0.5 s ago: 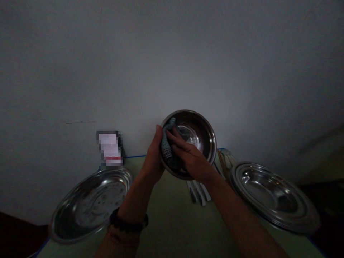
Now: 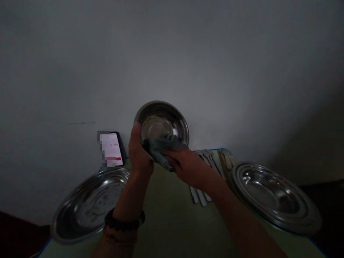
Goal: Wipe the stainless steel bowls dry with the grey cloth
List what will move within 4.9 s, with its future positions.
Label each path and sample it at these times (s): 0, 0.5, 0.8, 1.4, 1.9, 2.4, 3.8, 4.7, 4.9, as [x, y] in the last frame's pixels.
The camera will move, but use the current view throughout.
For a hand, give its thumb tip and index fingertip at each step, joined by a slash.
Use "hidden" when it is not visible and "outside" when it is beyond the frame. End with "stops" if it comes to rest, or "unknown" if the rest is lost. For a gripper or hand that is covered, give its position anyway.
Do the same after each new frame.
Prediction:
stainless steel bowl: [161, 132] [190, 148] [171, 137] [176, 142] [173, 152] [165, 155] [170, 171] [165, 144] [169, 148]
grey cloth: [164, 150] [183, 131] [160, 148] [211, 122] [206, 125] [207, 113] [201, 154] [197, 152] [202, 151]
left hand: [136, 121]/[148, 119] [170, 128]/[179, 123] [146, 120]/[160, 122] [150, 124]/[154, 135] [149, 125]/[152, 140] [159, 129]/[160, 144] [173, 141]/[164, 161] [137, 123]/[143, 132] [144, 130]/[146, 134]
right hand: [166, 158]/[157, 156] [177, 146]/[177, 129] [158, 173]/[151, 154] [203, 126]/[195, 127] [199, 126]/[190, 128] [205, 123]/[198, 121] [192, 138]/[183, 137] [194, 131]/[190, 140] [194, 132]/[191, 141]

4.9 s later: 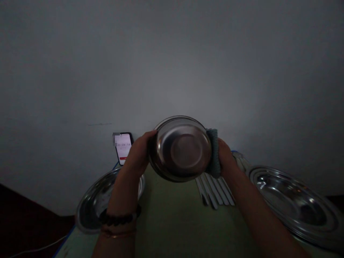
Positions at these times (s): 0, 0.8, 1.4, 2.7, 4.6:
stainless steel bowl: [180, 148] [180, 133] [179, 145] [174, 138] [179, 151]
grey cloth: [213, 153] [206, 154] [214, 126] [186, 141] [214, 151]
right hand: [205, 133]/[202, 141] [209, 133]/[199, 136] [224, 125]/[211, 118] [188, 147]/[193, 126] [205, 127]/[198, 137]

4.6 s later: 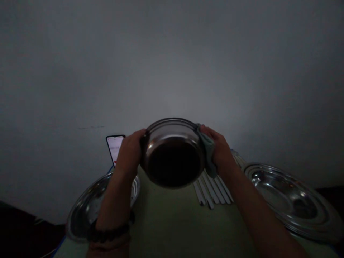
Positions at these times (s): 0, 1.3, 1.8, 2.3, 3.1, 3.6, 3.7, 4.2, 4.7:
stainless steel bowl: [173, 153] [179, 160] [172, 131] [191, 114] [181, 150] [172, 143] [175, 146] [177, 159] [172, 148]
grey cloth: [207, 150] [216, 149] [200, 154] [212, 138] [204, 143] [182, 149] [181, 146] [196, 149] [176, 194]
left hand: [146, 130]/[150, 136] [155, 127]/[155, 140] [135, 132]/[151, 135] [178, 137]/[188, 137] [161, 127]/[159, 153] [151, 130]/[162, 147] [159, 129]/[167, 149] [173, 138]/[171, 156] [176, 164]/[171, 169]
right hand: [198, 127]/[192, 137] [206, 123]/[200, 136] [204, 134]/[195, 134] [224, 130]/[218, 115] [209, 126]/[197, 120] [176, 151]/[177, 129] [180, 148]/[179, 127] [200, 130]/[190, 129] [204, 128]/[187, 139]

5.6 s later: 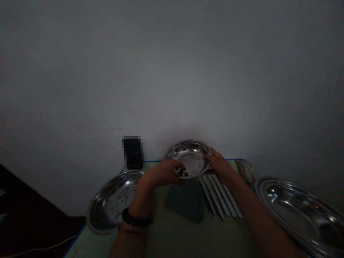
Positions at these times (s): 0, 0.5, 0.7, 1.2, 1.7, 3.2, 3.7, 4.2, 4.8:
stainless steel bowl: [189, 159] [189, 157] [189, 157] [190, 157] [201, 165] [190, 161] [183, 158] [194, 180] [211, 176]
stack of stainless steel bowls: [301, 216] [301, 216] [301, 216] [301, 216] [301, 216] [231, 204] [259, 193] [251, 177] [221, 166]
left hand: [184, 187]/[187, 173] [153, 156]/[147, 153] [152, 156]/[146, 154] [172, 149]/[170, 151] [188, 159]/[185, 152] [178, 151]/[176, 151] [172, 152]/[169, 145] [186, 162]/[185, 156] [191, 152]/[197, 155]
right hand: [204, 157]/[199, 151] [204, 158]/[201, 151] [204, 156]/[200, 150] [208, 152]/[202, 145] [243, 158]/[244, 163] [230, 182]/[226, 180] [255, 173]/[248, 170] [251, 161]/[249, 162] [233, 156]/[231, 157]

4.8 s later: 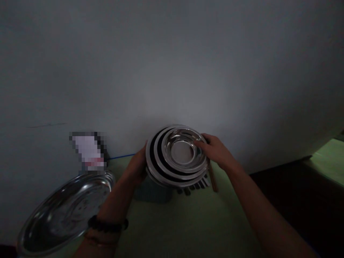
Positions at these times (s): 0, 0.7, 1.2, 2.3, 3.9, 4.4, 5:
stainless steel bowl: [175, 163] [184, 163] [250, 186] hidden hidden hidden hidden
stack of stainless steel bowls: [180, 153] [186, 159] [255, 180] [230, 179] stops
stainless steel bowl: [67, 212] [67, 212] [67, 212] [62, 214] [153, 144] [150, 146] [147, 148]
stainless steel bowl: hidden hidden hidden hidden [105, 196] [107, 191] [66, 207]
left hand: [155, 143]/[161, 145] [167, 148]/[166, 143] [230, 174]/[221, 172] [111, 198]/[112, 196] [113, 183]/[116, 168] [86, 188]/[96, 176] [113, 146]/[128, 146]
right hand: [194, 141]/[193, 143] [195, 142]/[192, 136] [248, 157]/[241, 152] [153, 190]/[153, 181] [169, 144]/[166, 139] [167, 145]/[164, 140] [163, 141]/[162, 140]

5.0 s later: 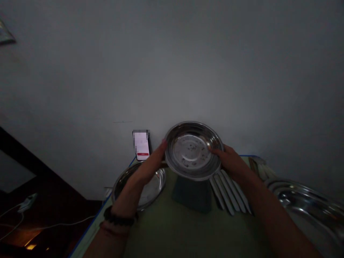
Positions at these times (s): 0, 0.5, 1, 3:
grey cloth: [192, 194] [188, 187] [219, 153] [187, 158]
stainless steel bowl: [193, 150] [168, 138] [174, 140] [186, 141]
left hand: [166, 143]/[173, 145] [158, 147]/[150, 129] [167, 143]/[158, 130] [165, 132]/[169, 127]
right hand: [208, 147]/[205, 144] [184, 200]/[182, 182] [220, 141]/[217, 140] [186, 169]/[180, 161]

